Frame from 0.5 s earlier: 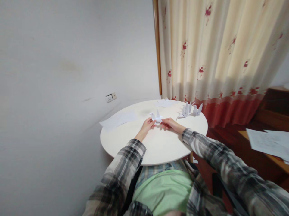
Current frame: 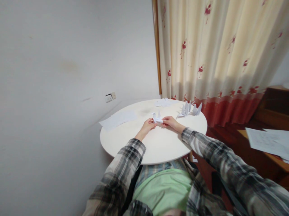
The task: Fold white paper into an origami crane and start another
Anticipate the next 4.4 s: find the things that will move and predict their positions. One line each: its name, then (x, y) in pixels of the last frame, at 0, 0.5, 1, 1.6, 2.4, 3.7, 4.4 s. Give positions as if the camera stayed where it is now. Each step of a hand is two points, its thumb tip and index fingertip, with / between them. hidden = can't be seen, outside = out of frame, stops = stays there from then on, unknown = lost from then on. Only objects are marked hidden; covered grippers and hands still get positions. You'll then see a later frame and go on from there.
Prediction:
right hand: (161, 122)/(162, 123) (162, 122)/(161, 122) (163, 120)/(161, 120) (162, 120)/(161, 121) (162, 119)/(161, 119) (163, 118)/(161, 119) (166, 116)/(163, 114)

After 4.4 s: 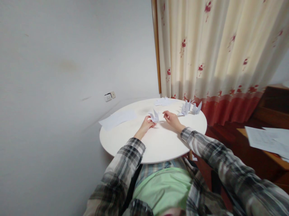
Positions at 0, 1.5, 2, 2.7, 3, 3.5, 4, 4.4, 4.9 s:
right hand: (165, 116)/(163, 114) (163, 117)/(162, 118) (163, 118)/(163, 120) (163, 120)/(163, 120) (163, 120)/(163, 120) (162, 118)/(163, 118) (163, 118)/(162, 117) stops

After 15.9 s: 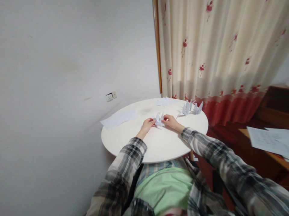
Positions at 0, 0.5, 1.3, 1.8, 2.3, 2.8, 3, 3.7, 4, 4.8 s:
left hand: (157, 121)/(155, 121) (156, 121)/(155, 121) (157, 123)/(154, 123) (157, 124)/(154, 124) (157, 122)/(155, 122) (156, 120)/(155, 119) (157, 121)/(156, 120) (158, 121)/(156, 120) (152, 116)/(154, 118) (145, 114)/(150, 119)

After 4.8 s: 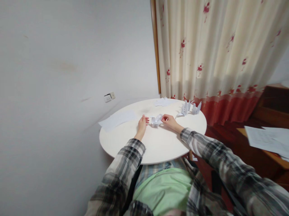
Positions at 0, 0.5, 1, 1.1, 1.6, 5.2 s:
white origami crane: (157, 121) (179, 109) (184, 111) stops
right hand: (162, 120)/(162, 121) (182, 110)/(182, 111) (187, 115)/(188, 115) (188, 114)/(189, 114) (194, 110)/(192, 109) (164, 115)/(157, 113)

